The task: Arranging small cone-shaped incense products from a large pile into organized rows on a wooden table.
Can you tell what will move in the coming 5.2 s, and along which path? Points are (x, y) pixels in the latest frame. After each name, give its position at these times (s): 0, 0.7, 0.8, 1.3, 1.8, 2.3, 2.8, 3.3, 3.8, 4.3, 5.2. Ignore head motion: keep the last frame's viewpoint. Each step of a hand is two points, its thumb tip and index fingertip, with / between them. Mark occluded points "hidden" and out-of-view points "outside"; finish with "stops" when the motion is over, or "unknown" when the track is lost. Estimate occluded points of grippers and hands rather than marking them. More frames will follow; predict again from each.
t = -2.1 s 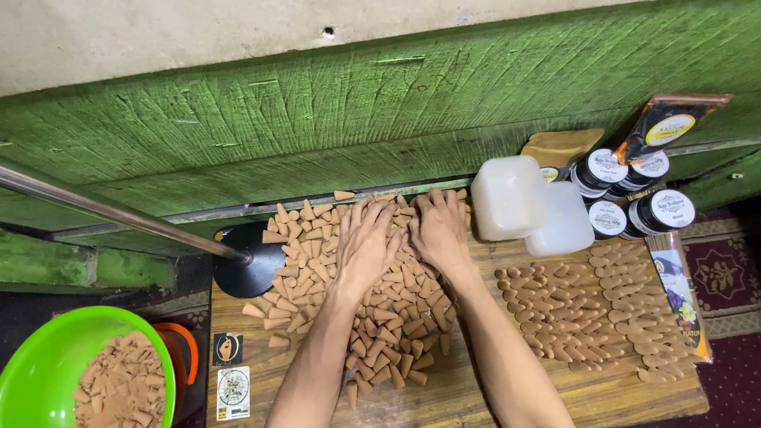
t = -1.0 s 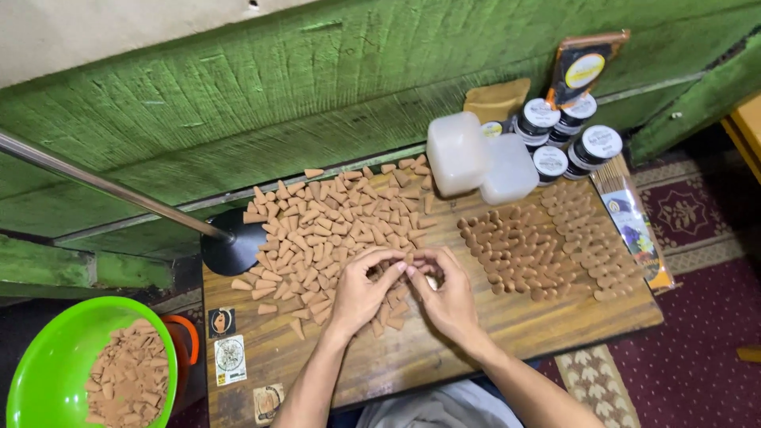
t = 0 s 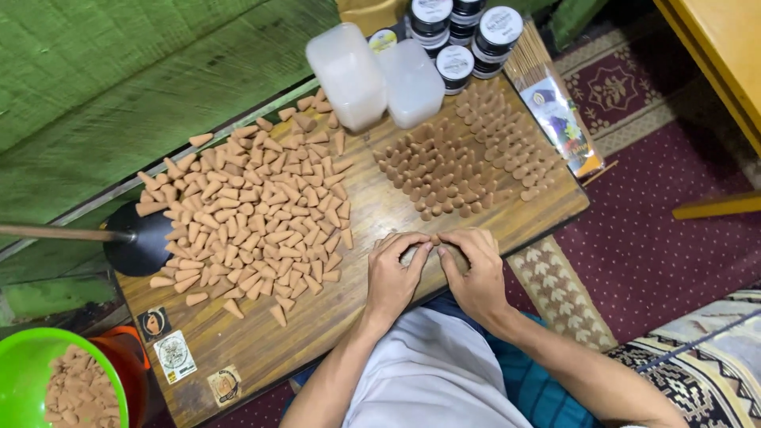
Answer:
small brown incense cone: (435, 239) (449, 234) (448, 233) (450, 222) (454, 216) stops
left hand: (430, 243)/(432, 240) (445, 242)/(446, 239) (444, 245)/(446, 240) (450, 249)/(450, 228) (450, 248)/(455, 223) (441, 250)/(446, 230) (365, 241)/(371, 220) (297, 170)/(297, 147) (300, 151)/(305, 146) (300, 151)/(300, 145) (264, 193)/(265, 184)
right hand: (441, 248)/(438, 236) (456, 246)/(459, 232) (455, 246)/(456, 234) (454, 245)/(455, 228) (457, 243)/(459, 224) (447, 247)/(447, 234) (375, 233)/(372, 224) (306, 153)/(302, 136) (300, 147)/(305, 131) (301, 144)/(305, 141) (284, 192)/(278, 173)

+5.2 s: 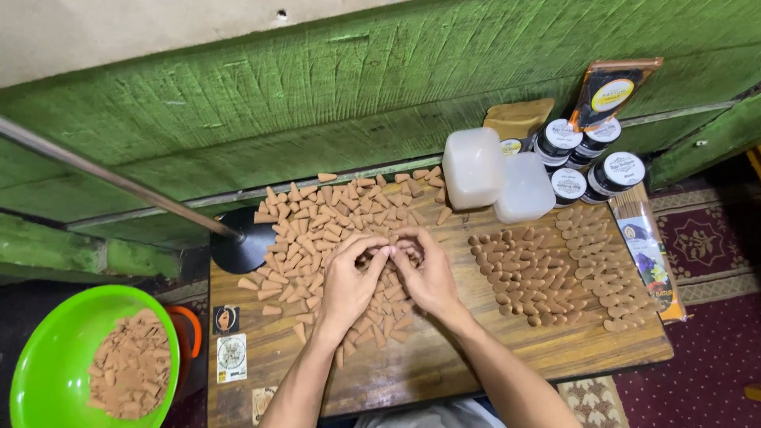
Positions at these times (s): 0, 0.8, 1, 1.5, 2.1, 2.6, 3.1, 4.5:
small brown incense cone: (392, 247) (452, 342) (468, 346) (479, 344) (487, 337) (499, 335) (516, 325) (518, 320)
left hand: (386, 249)/(389, 242) (457, 353)/(455, 350) (471, 356)/(472, 353) (482, 351)/(483, 351) (484, 359)/(492, 341) (498, 364)/(506, 344) (516, 361)/(523, 335) (511, 356)/(521, 330)
right hand: (394, 250)/(395, 232) (463, 352)/(454, 337) (477, 357)/(472, 344) (489, 352)/(486, 343) (498, 359)/(491, 348) (517, 358)/(510, 343) (523, 351)/(526, 333) (521, 345)/(527, 330)

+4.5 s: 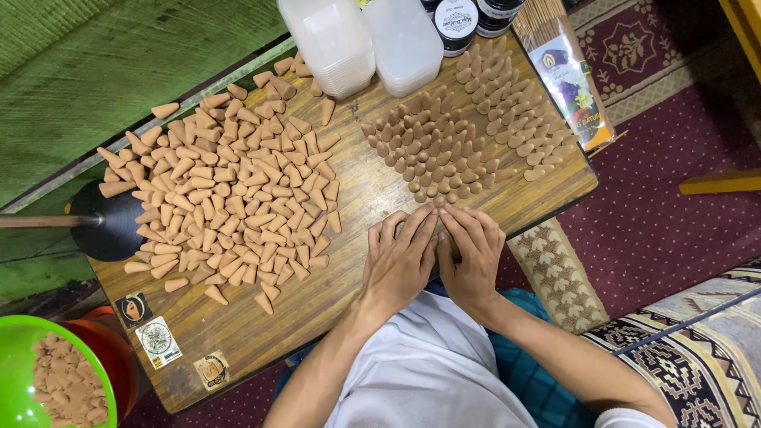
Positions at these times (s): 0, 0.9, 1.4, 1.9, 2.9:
left hand: (432, 244)/(437, 214) (414, 252)/(416, 231) (285, 222)/(286, 208) (247, 155)/(242, 148) (242, 148)/(242, 138)
right hand: (439, 230)/(441, 212) (418, 241)/(415, 227) (295, 228)/(287, 218) (254, 141)/(253, 129) (257, 138)/(252, 122)

